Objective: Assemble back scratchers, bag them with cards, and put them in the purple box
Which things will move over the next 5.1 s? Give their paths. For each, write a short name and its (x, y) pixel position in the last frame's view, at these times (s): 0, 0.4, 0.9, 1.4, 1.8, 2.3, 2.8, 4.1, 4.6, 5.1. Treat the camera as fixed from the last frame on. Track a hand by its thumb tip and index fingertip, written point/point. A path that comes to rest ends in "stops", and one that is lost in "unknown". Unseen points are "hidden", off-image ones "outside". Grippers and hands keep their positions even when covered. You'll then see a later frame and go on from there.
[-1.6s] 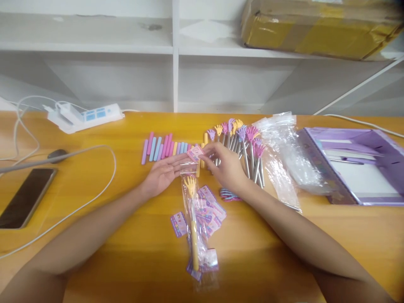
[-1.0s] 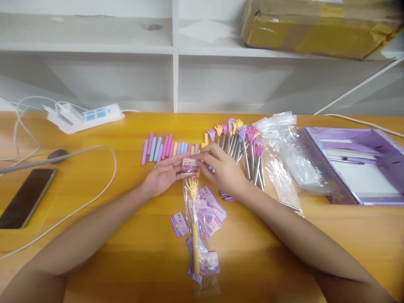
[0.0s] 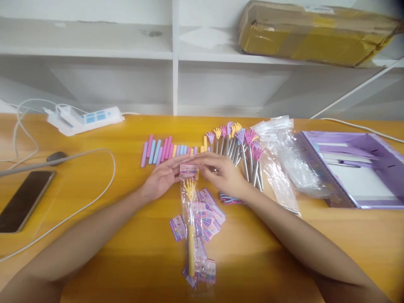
yellow back scratcher in clear bag: (191, 229) (190, 227) (186, 224) (177, 224) (177, 228) (178, 222) (188, 204) (334, 161) (345, 170) (338, 166)
small pink label card: (188, 172) (188, 169) (188, 165) (184, 165) (184, 168) (183, 165) (181, 151) (315, 121) (318, 130) hidden
left hand: (175, 169)/(189, 156) (176, 170)/(188, 161) (184, 169)/(183, 162) (182, 167)/(184, 166) (183, 168)/(184, 169) (182, 166)/(182, 164) (169, 153)/(173, 156) (175, 160)/(182, 166) (178, 164)/(183, 168) (179, 165)/(184, 169)
right hand: (202, 167)/(187, 165) (202, 167)/(186, 161) (198, 173)/(185, 155) (199, 177)/(182, 169) (200, 177)/(183, 171) (200, 169)/(199, 178) (177, 196)/(185, 199) (321, 161)/(331, 166) (340, 162)/(353, 165) (332, 158)/(348, 155)

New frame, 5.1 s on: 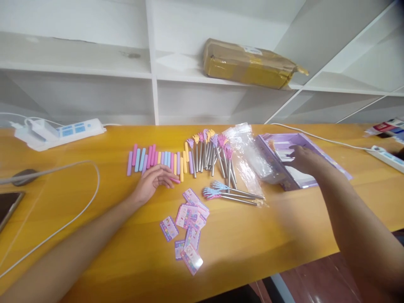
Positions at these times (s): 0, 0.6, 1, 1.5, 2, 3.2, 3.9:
pile of pink and purple cards: (189, 224) (191, 226) (189, 212) (190, 204) (190, 204) (187, 206) (187, 207)
bunch of blue and pink scratcher rods: (229, 194) (225, 193) (226, 192) (226, 193) (226, 192) (243, 146) (233, 171)
left hand: (165, 171)/(170, 174) (188, 228)/(200, 212) (196, 245)/(207, 233) (190, 220)/(198, 202) (192, 219)/(196, 200) (184, 204)/(190, 198) (182, 203)/(189, 197)
right hand: (280, 154)/(289, 151) (232, 178)/(228, 176) (232, 179)/(227, 179) (228, 184)/(228, 181) (224, 199)/(224, 187) (236, 140)/(238, 136) (215, 149)/(220, 152)

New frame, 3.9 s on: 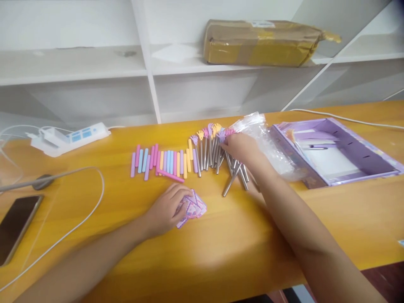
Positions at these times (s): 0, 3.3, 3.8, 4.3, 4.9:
bunch of blue and pink scratcher rods: (243, 167) (251, 168) stops
purple-headed telescopic back scratcher: hidden hidden (228, 145) (209, 150) (236, 139)
purple handle sleeve: (133, 165) (133, 165) hidden hidden (168, 176)

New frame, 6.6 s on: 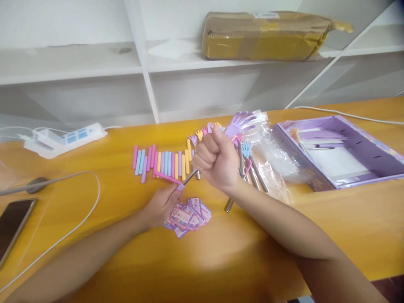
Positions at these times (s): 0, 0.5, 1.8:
purple handle sleeve: (177, 192) (177, 192) (167, 186)
left hand: (180, 191)/(183, 198) (180, 190)/(181, 200) (177, 183)/(177, 192)
right hand: (218, 118)/(217, 151) (203, 135)/(209, 161) (210, 132)/(208, 152)

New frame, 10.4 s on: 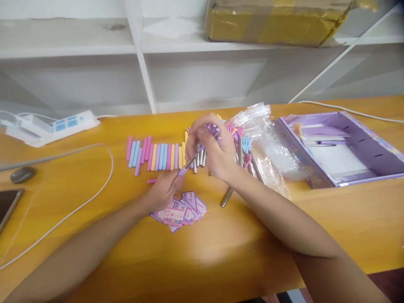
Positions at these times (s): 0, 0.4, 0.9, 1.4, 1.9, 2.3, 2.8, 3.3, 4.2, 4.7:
purple-headed telescopic back scratcher: (196, 155) (196, 156) (195, 157) (197, 168) (211, 243) (236, 218) (297, 208) (282, 220) (161, 206) (152, 207)
purple handle sleeve: (179, 177) (181, 177) (181, 177) (178, 183) (184, 250) (151, 229) (128, 215) (127, 224) (119, 221) (125, 219)
left hand: (183, 176)/(177, 187) (185, 175)/(179, 187) (185, 176)/(180, 187) (188, 178)/(174, 193) (203, 245)/(189, 257) (160, 230)/(165, 225) (141, 215)/(138, 214) (134, 225)/(137, 218) (131, 220)/(123, 224) (136, 219)/(136, 212)
right hand: (196, 127)/(194, 132) (192, 130)/(191, 138) (191, 137)/(187, 144) (199, 176)/(196, 161) (224, 236)/(186, 211) (340, 191)/(291, 195) outside outside (185, 181)/(166, 198) (156, 188)/(143, 208)

